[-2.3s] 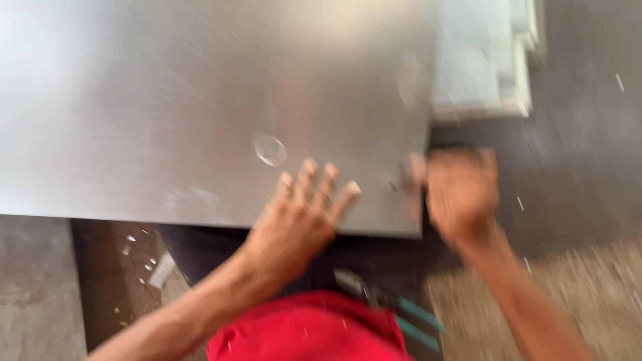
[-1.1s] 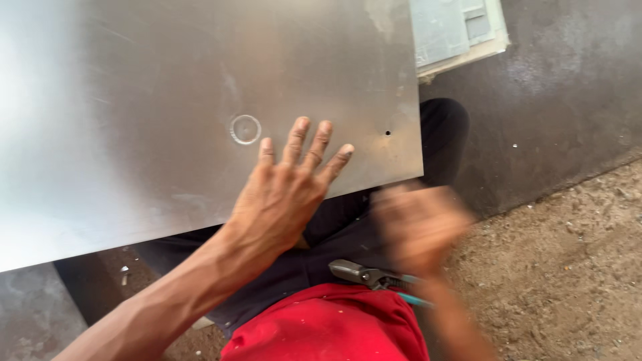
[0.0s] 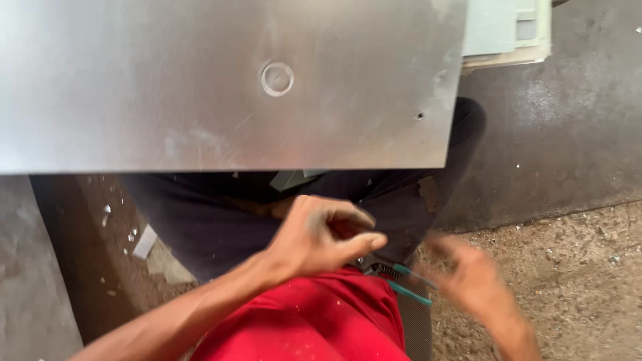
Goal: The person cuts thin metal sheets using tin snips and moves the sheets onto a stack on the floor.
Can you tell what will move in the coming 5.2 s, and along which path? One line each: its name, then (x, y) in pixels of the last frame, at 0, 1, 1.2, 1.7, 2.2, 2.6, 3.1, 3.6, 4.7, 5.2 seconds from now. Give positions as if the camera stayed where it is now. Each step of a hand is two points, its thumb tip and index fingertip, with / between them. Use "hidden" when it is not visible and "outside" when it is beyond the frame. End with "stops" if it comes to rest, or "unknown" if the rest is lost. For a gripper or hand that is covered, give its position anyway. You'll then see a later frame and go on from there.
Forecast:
large metal sheet with punched holes: (231, 85) (114, 167) (97, 177) (139, 169) (259, 118) (268, 125) (261, 126) (248, 114) (311, 77) (312, 85)
tin snips with teal handles: (383, 270) (259, 248) (237, 253) (276, 241) (390, 219) (393, 211) (372, 197) (368, 181) (488, 184) (480, 187)
left hand: (373, 223)/(371, 205) (171, 267)/(178, 266) (161, 276)/(170, 271) (146, 264)/(165, 250) (360, 174)/(370, 175) (363, 176)/(367, 172) (352, 184)/(353, 186) (349, 191)/(351, 194) (419, 155)/(422, 152) (426, 157)/(430, 155)
right hand: (415, 267)/(430, 230) (329, 281)/(309, 253) (305, 284)/(286, 256) (350, 270)/(336, 256) (378, 303)/(359, 262) (376, 295)/(359, 256) (358, 270)/(350, 258) (356, 247)/(348, 240) (383, 254)/(372, 234) (385, 255)/(374, 243)

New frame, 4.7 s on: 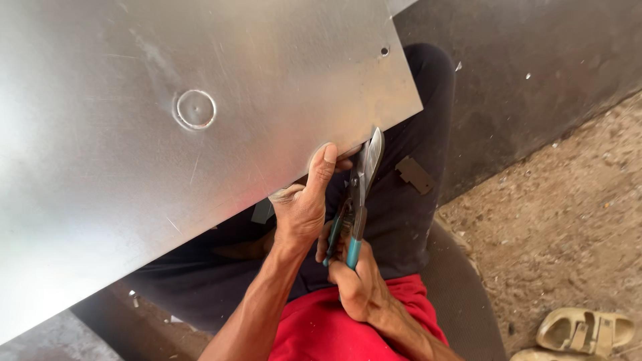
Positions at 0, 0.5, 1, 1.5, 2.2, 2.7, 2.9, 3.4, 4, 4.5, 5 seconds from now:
large metal sheet with punched holes: (181, 115) (184, 123) (107, 227) (61, 287) (63, 276) (78, 247) (119, 204) (179, 182) (178, 168) (170, 183) (171, 189)
tin snips with teal handles: (356, 201) (363, 199) (409, 247) (279, 279) (263, 285) (359, 244) (367, 239) (375, 238) (385, 237) (347, 227) (359, 220)
left hand: (332, 153)/(338, 145) (340, 152)/(346, 146) (167, 289)/(173, 278) (161, 357)/(144, 322) outside/(147, 315) (179, 293)/(195, 282) (260, 230)/(272, 217) (316, 199)/(329, 189) (130, 267)/(138, 254) (223, 228)/(239, 216) (226, 230)/(241, 219)
right hand: (337, 263)/(323, 245) (342, 261)/(329, 252) (447, 284)/(410, 257) (313, 320)/(289, 279) (296, 314)/(295, 299) (388, 294)/(372, 283) (380, 309)/(360, 286) (381, 303)/(368, 286) (402, 297)/(386, 277) (377, 284)/(363, 259) (393, 268)/(391, 255)

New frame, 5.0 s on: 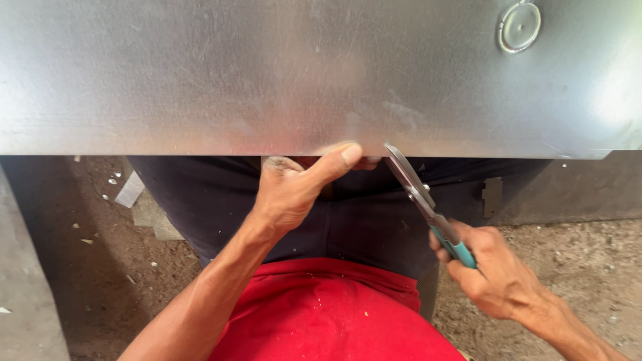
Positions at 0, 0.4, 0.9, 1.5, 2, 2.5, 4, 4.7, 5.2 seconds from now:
large metal sheet with punched holes: (311, 75) (334, 57) (350, 58) (299, 66) (181, 78) (132, 101) (146, 104) (121, 110) (93, 118)
tin snips with teal handles: (428, 208) (414, 219) (444, 209) (459, 238) (485, 190) (545, 226) (358, 192) (396, 133) (397, 250)
left hand: (350, 153)/(358, 149) (425, 150)/(425, 142) (455, 150)/(452, 141) (439, 186)/(429, 171) outside (268, 163)/(283, 154) (310, 151)/(313, 128) (299, 105)/(306, 92) (338, 159)/(319, 122)
right hand: (449, 264)/(441, 252) (388, 291)/(374, 254) (418, 254)/(423, 244) (433, 294)/(429, 280) (500, 226)/(484, 208) (568, 184)/(561, 175) (349, 270)/(335, 244) (437, 187)/(443, 175) (426, 290)/(435, 273)

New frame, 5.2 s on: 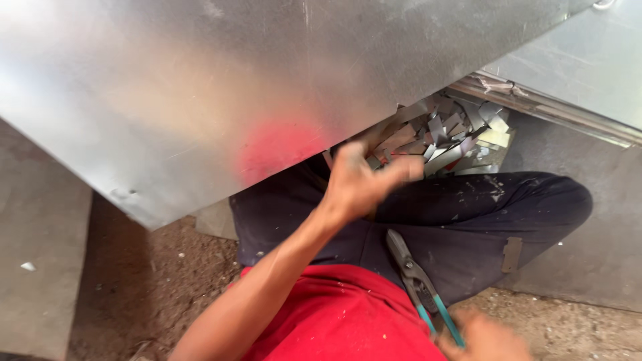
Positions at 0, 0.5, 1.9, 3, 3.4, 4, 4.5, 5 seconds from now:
large metal sheet with punched holes: (231, 80) (221, 78) (412, 50) (408, 58) (456, 85) (474, 106) (485, 106) (483, 116)
tin snips with teal handles: (417, 283) (422, 294) (422, 294) (422, 294) (422, 294) (422, 294) (429, 293) (475, 306)
small dark metal template: (512, 255) (515, 250) hidden hidden (600, 352) (592, 270) (602, 311) (602, 311)
left hand: (415, 166)/(402, 133) (102, 196)/(107, 189) (431, 204)/(423, 214) (422, 210)/(417, 206) (470, 204)/(460, 212) (480, 211)/(472, 219) (472, 200)/(463, 199) (540, 230)/(526, 231)
right hand: (440, 329)/(450, 314) (502, 244)/(530, 240) (536, 265)/(526, 247) (505, 275)/(507, 267) (553, 317)/(561, 308) (549, 262)/(553, 261) (465, 353)/(477, 322) (470, 356)/(458, 331)

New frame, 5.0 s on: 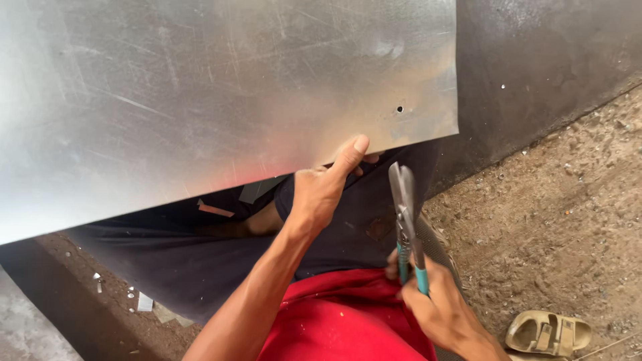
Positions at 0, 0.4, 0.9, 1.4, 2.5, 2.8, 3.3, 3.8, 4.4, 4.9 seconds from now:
large metal sheet with punched holes: (221, 95) (243, 102) (229, 124) (37, 200) (13, 216) (10, 207) outside outside outside outside
tin snips with teal handles: (407, 229) (402, 211) (397, 211) (353, 248) (223, 259) (225, 254) (248, 238) (293, 211) (196, 247) (189, 229)
rectangular metal offcut: hidden hidden hidden hidden (91, 316) (111, 306) (101, 309) (31, 350) outside outside
left hand: (362, 146)/(367, 148) (372, 160)/(373, 154) (366, 162)/(365, 156) (49, 305)/(61, 294) (105, 318)/(123, 320) (125, 312)/(140, 316) (89, 314)/(73, 313) (102, 290)/(138, 291) outside outside
right hand: (410, 288)/(395, 268) (403, 276)/(383, 256) (390, 278)/(378, 273) (381, 280)/(354, 264) (249, 305)/(243, 295) (242, 297)/(246, 284) (277, 274)/(278, 264) (320, 246)/(312, 249) (220, 281)/(211, 263) (212, 253)/(211, 239)

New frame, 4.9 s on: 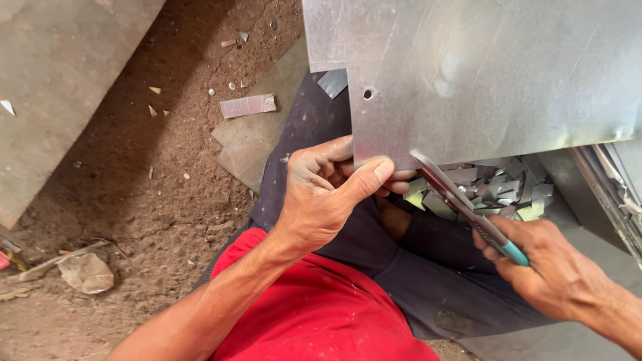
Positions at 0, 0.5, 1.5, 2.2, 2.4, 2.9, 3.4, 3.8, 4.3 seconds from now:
large metal sheet with punched holes: (476, 75) (541, 85) (590, 202) (484, 89) (503, 78) (477, 68) (458, 70) (447, 65) (461, 75)
tin snips with teal handles: (469, 211) (489, 270) (500, 323) (432, 279) (462, 263) (487, 214) (496, 204) (433, 211) (479, 200)
left hand: (385, 164)/(397, 149) (481, 196)/(476, 178) (559, 308)/(551, 298) (421, 173)/(405, 164) (431, 175)/(419, 155) (431, 160)/(430, 151) (424, 146)/(435, 144) (423, 145)/(424, 139) (414, 142)/(418, 136)
right hand: (499, 263)/(485, 243) (488, 336)/(462, 304) (462, 333)/(465, 320) (450, 324)/(449, 315) (450, 308)/(443, 302) (494, 276)/(471, 242) (512, 251)/(504, 233) (419, 274)/(407, 241) (486, 248)/(475, 228)

